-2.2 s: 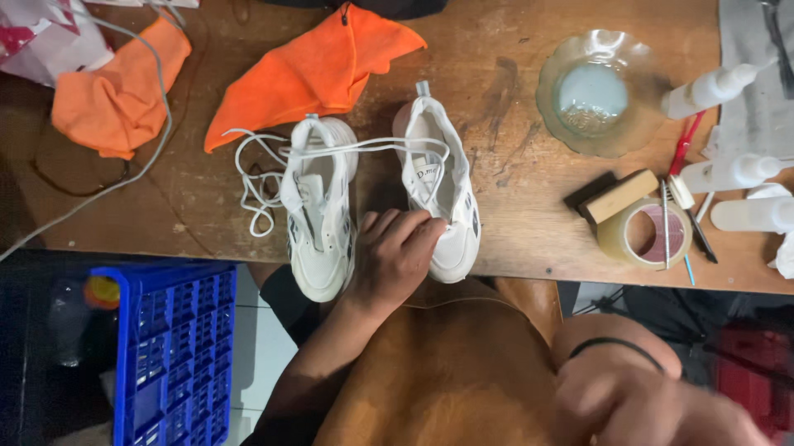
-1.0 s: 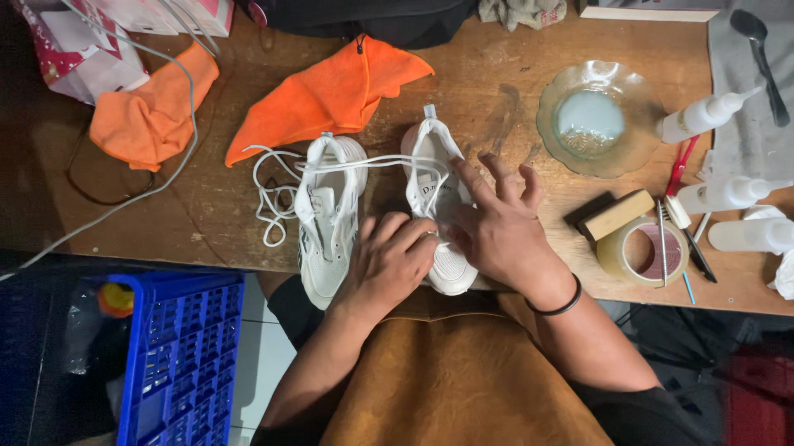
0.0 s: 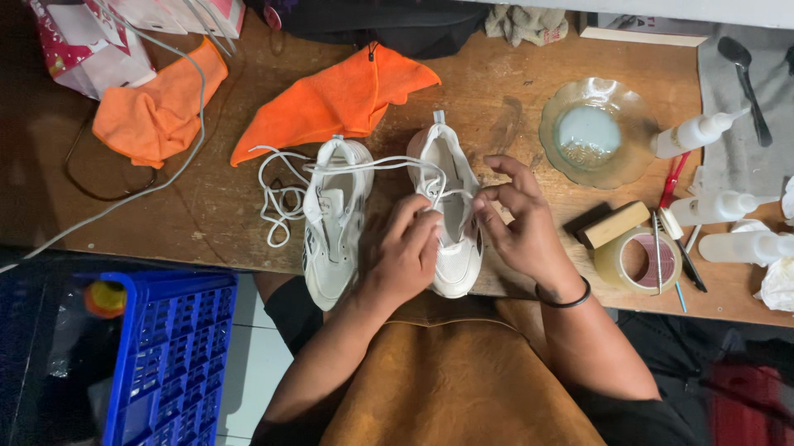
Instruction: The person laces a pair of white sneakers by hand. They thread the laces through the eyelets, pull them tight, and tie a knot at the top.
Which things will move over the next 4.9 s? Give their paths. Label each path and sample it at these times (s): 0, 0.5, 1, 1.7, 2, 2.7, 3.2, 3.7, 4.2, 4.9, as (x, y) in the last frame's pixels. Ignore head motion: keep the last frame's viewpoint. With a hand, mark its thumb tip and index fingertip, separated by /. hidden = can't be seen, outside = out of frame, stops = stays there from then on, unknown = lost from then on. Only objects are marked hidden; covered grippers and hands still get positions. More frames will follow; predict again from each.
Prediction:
left hand: (446, 229)/(441, 221) (458, 204)/(450, 210) (437, 182)/(430, 174) (457, 255)/(450, 241) (447, 248)/(446, 247) (457, 253)/(451, 250) (452, 245)/(444, 243) (451, 243)/(444, 239) (460, 247)/(446, 239) (454, 218)/(449, 215)
right hand: (476, 201)/(479, 202) (467, 240)/(456, 230) (466, 237)/(467, 228) (481, 261)/(479, 252) (475, 261)/(475, 243) (477, 237)/(475, 230) (452, 219)/(465, 214) (456, 196)/(452, 181) (462, 153)/(464, 153) (459, 267)/(485, 242)

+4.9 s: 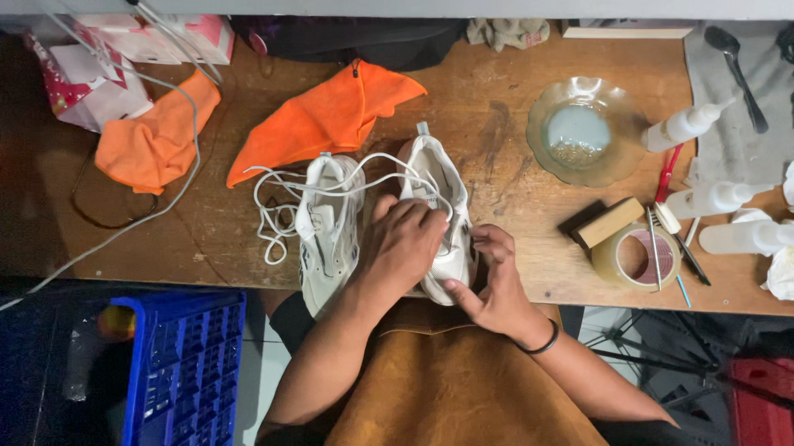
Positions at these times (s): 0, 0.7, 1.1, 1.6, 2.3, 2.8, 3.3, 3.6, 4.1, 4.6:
white sneaker: (438, 218) (441, 211) (438, 215) (440, 236) (451, 271) (451, 271) (451, 271) (451, 271) (456, 239) (446, 243)
white shoelace: (416, 177) (421, 168) (413, 170) (428, 197) (505, 182) (593, 153) hidden hidden (481, 253) (469, 258)
left hand: (444, 225)/(438, 223) (433, 188)/(427, 187) (423, 183)/(418, 175) (435, 208)/(432, 201) (451, 213)/(463, 178) (491, 234)/(513, 161) unknown
right hand: (452, 274)/(475, 248) (446, 274)/(456, 241) (444, 225)/(453, 218) (450, 251)/(455, 245) (549, 205)/(533, 206) (618, 199)/(592, 178) (738, 213)/(698, 177) unknown

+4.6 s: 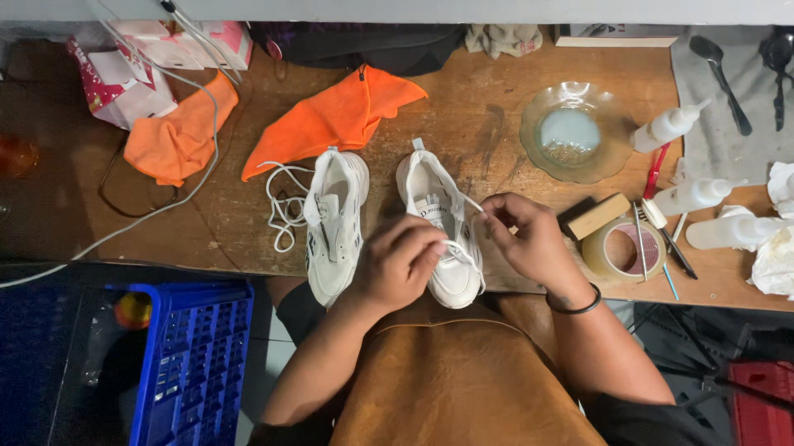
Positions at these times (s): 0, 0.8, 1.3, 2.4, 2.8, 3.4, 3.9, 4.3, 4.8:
white shoelace: (464, 245) (437, 220) (445, 186) (448, 189) (449, 193) (453, 193) (447, 197) (421, 214) (418, 216)
left hand: (445, 247)/(448, 246) (408, 192)/(409, 165) (401, 212)/(427, 214) (445, 272)/(438, 238) (442, 263)/(431, 235) (443, 229)/(442, 227) (445, 218)/(433, 213) (402, 178)/(392, 209) (355, 177)/(373, 192)
right hand: (483, 219)/(480, 214) (462, 258)/(455, 238) (482, 166)/(476, 144) (455, 260)/(455, 253) (462, 252)/(456, 242) (463, 247)/(455, 240) (466, 246)/(459, 239) (451, 219)/(458, 214) (461, 200)/(457, 204)

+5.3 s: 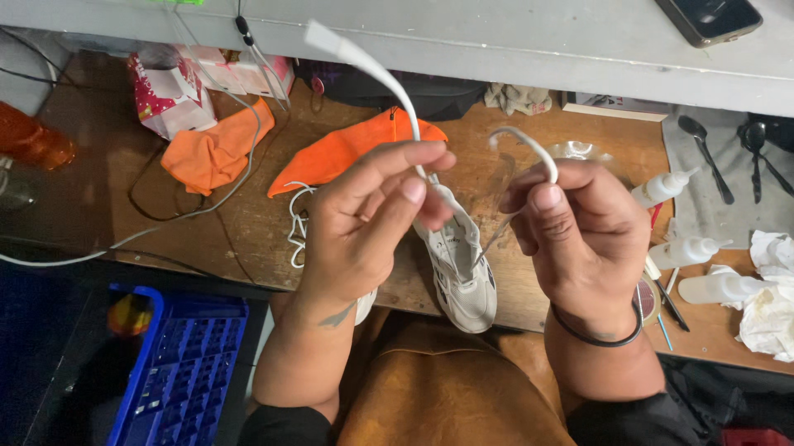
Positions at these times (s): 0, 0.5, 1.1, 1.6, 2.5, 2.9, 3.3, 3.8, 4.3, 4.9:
white shoelace: (471, 180) (483, 165) (475, 135) (379, 195) (444, 241) (447, 248) (448, 256) (456, 233) (489, 258) (500, 231)
left hand: (419, 192)/(442, 153) (461, 119)/(452, 43) (481, 36)/(483, 32) (253, 73)/(256, 70) (446, 291)/(447, 254) (452, 258)/(442, 261) (446, 235)/(439, 241) (467, 189)/(489, 158) (595, 67)/outside outside/(673, 14)
right hand: (540, 192)/(527, 191) (517, 157)/(506, 140) (484, 129)/(479, 129) (476, 250)/(475, 240) (457, 293)/(460, 288) (465, 270)/(463, 258) (467, 282)/(468, 279) (462, 272)/(465, 269) (466, 278)/(447, 262) (471, 258)/(449, 254)

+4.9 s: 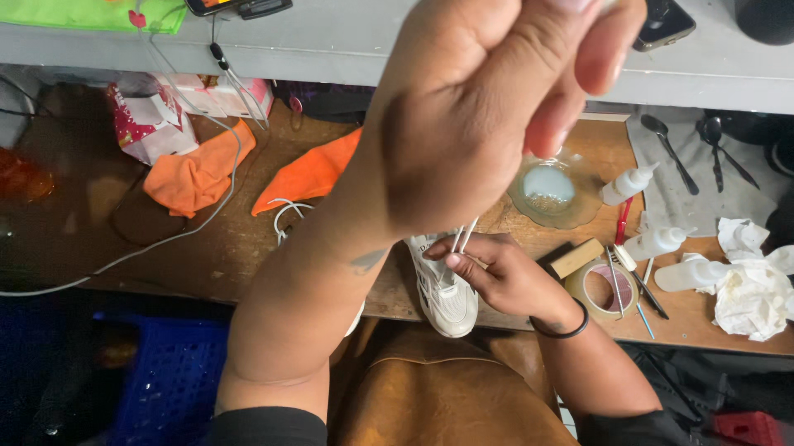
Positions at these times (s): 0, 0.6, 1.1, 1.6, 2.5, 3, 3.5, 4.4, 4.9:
white shoelace: (466, 229) (465, 164) (437, 227) (440, 212) (449, 223) (448, 223) (439, 228) (439, 163) (425, 151)
left hand: outside/(569, 30) outside (412, 174)/(385, 123) (451, 293)/(449, 284) (438, 280)/(442, 270) (441, 254)/(433, 262) (441, 229)/(440, 232) (425, 61)/(449, 60) outside/(426, 8)
right hand: (450, 260)/(429, 258) (449, 262)/(430, 272) (462, 241)/(449, 244) (483, 254)/(489, 229) (470, 265)/(469, 267) (464, 265)/(457, 257) (436, 252)/(443, 245) (459, 71)/(444, 88) (417, 33)/(409, 61)

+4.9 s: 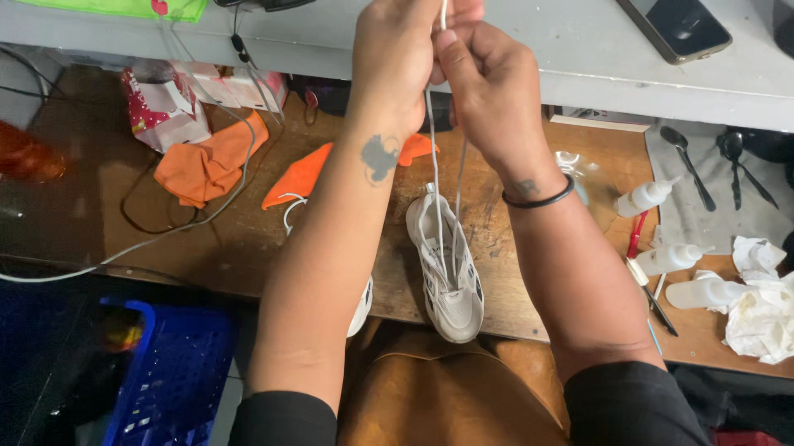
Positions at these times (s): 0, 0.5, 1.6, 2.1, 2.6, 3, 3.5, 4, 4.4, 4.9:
white shoelace: (448, 155) (428, 189) (449, 279) (440, 281) (440, 269) (440, 269) (442, 247) (417, 218) (431, 201) (377, 192)
left hand: outside/(459, 8) (411, 120)/(424, 105) (470, 208)/(486, 205) (460, 208)/(468, 194) (469, 201)/(476, 191) (470, 201)/(476, 193) (463, 154)/(474, 161) (310, 113)/(322, 117) (379, 148)/(387, 153) (252, 132)/(261, 127)
right hand: (448, 33)/(437, 62) (416, 163)/(416, 163) (470, 198)/(474, 193) (470, 200)/(473, 200) (462, 215)/(466, 209) (460, 223)/(463, 212) (448, 247)/(438, 221) (475, 258)/(458, 262) (462, 230)/(449, 236) (450, 265)/(447, 248)

